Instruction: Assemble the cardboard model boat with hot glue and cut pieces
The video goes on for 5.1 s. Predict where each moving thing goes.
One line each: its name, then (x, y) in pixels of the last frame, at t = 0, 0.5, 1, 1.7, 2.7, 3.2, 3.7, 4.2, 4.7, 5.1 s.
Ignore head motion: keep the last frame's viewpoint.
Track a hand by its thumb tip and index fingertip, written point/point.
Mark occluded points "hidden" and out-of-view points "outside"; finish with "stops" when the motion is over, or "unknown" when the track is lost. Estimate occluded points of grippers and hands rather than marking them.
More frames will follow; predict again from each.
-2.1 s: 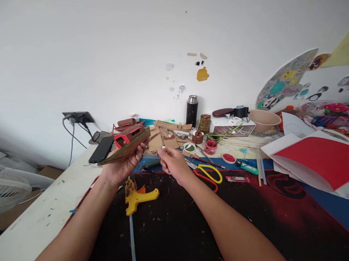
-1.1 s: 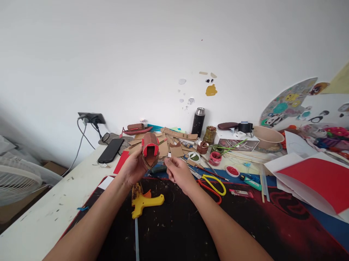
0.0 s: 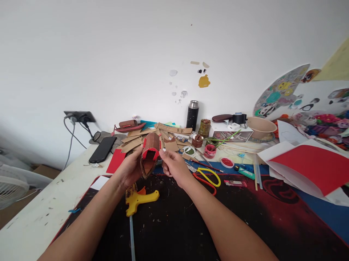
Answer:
brown and red cardboard model boat: (151, 153) (149, 153) (150, 153) (143, 148) (147, 155) (152, 160) (159, 154) (162, 152) (131, 132) (134, 138)
thin green stick: (162, 143) (163, 143) (163, 143) (162, 143) hidden hidden hidden hidden hidden (176, 138)
left hand: (146, 147)/(155, 148) (143, 144)/(151, 145) (147, 143)/(149, 139) (139, 145)/(148, 141) (148, 154)/(156, 149) (153, 158)/(158, 157) unknown
right hand: (158, 148)/(165, 160) (159, 147)/(165, 159) (157, 149)/(164, 161) (158, 149)/(163, 161) (168, 141)/(170, 152) (172, 139)/(174, 152) (178, 137)/(180, 148) (180, 135)/(183, 147) (181, 134)/(180, 145) (177, 136)/(176, 146)

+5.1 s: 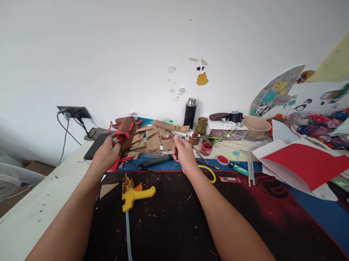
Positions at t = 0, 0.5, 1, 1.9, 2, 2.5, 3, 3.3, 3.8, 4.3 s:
brown and red cardboard model boat: (130, 135) (133, 141) (137, 144) hidden hidden hidden hidden hidden (137, 141) (137, 141)
thin green stick: (172, 136) (169, 138) (166, 140) hidden hidden hidden hidden hidden hidden hidden
right hand: (174, 133)/(173, 143) (169, 136)/(169, 145) (167, 137)/(169, 147) (152, 155)/(154, 156) (151, 158)/(153, 158) (144, 171)/(148, 170) (142, 175)/(145, 172) (142, 175)/(145, 172) (143, 173)/(143, 174) (149, 166)/(152, 166)

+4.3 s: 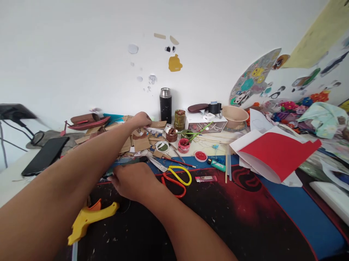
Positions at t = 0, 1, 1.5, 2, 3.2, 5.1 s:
yellow hot glue gun: (87, 217) (72, 218) outside outside outside hidden
short green stem piece: hidden outside outside outside (113, 191) (107, 201)
left hand: (154, 123)/(152, 121) outside/(11, 142) outside outside (112, 199)/(120, 193) unknown
right hand: (108, 178)/(117, 176) (92, 224)/(104, 209) outside/(23, 236) (5, 232)/(24, 229) (115, 177)/(118, 183) (110, 187)/(113, 191)

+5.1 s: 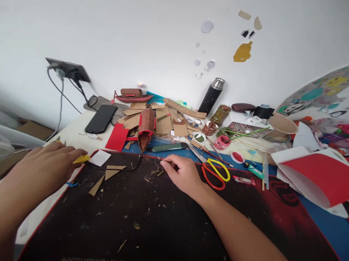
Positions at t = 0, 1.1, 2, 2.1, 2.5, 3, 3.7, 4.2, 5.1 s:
short green stem piece: (159, 173) hidden (168, 153) (167, 155) (165, 152) (167, 152) (165, 156) (164, 154) (167, 177)
right hand: (162, 161)/(162, 166) (161, 167)/(162, 168) (169, 155)/(172, 156) (168, 156)/(170, 157) (171, 152)/(170, 155) (166, 157)/(167, 160) (167, 157)/(168, 158) (172, 151)/(173, 153) (174, 149)/(175, 152)

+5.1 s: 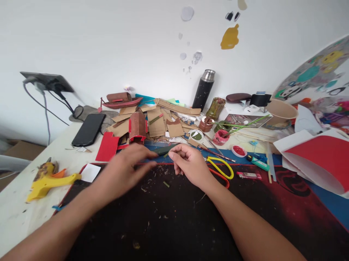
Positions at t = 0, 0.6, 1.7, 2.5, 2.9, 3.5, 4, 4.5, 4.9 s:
brown and red cardboard model boat: (137, 128) (137, 132) (137, 133) (145, 130) (134, 130) (141, 134) (143, 136) (147, 137) (148, 138)
left hand: (154, 162)/(156, 160) (134, 142)/(127, 137) (139, 143)/(138, 140) (143, 148)/(143, 134) (152, 150)/(146, 137) (161, 159)/(153, 145) (166, 163)/(153, 147) (168, 164)/(154, 147) (168, 165)/(155, 146)

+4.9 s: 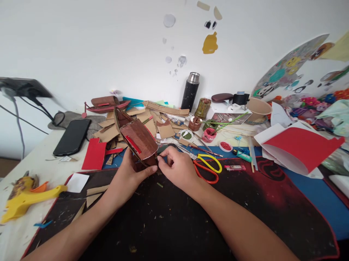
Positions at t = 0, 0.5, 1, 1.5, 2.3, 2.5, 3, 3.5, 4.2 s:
left hand: (160, 166)/(146, 148) (161, 166)/(149, 148) (160, 166)/(150, 151) (159, 166)/(151, 149) (160, 166)/(151, 148) (160, 166)/(151, 149) (160, 166)/(152, 151) (160, 166)/(152, 151) (159, 164)/(150, 149)

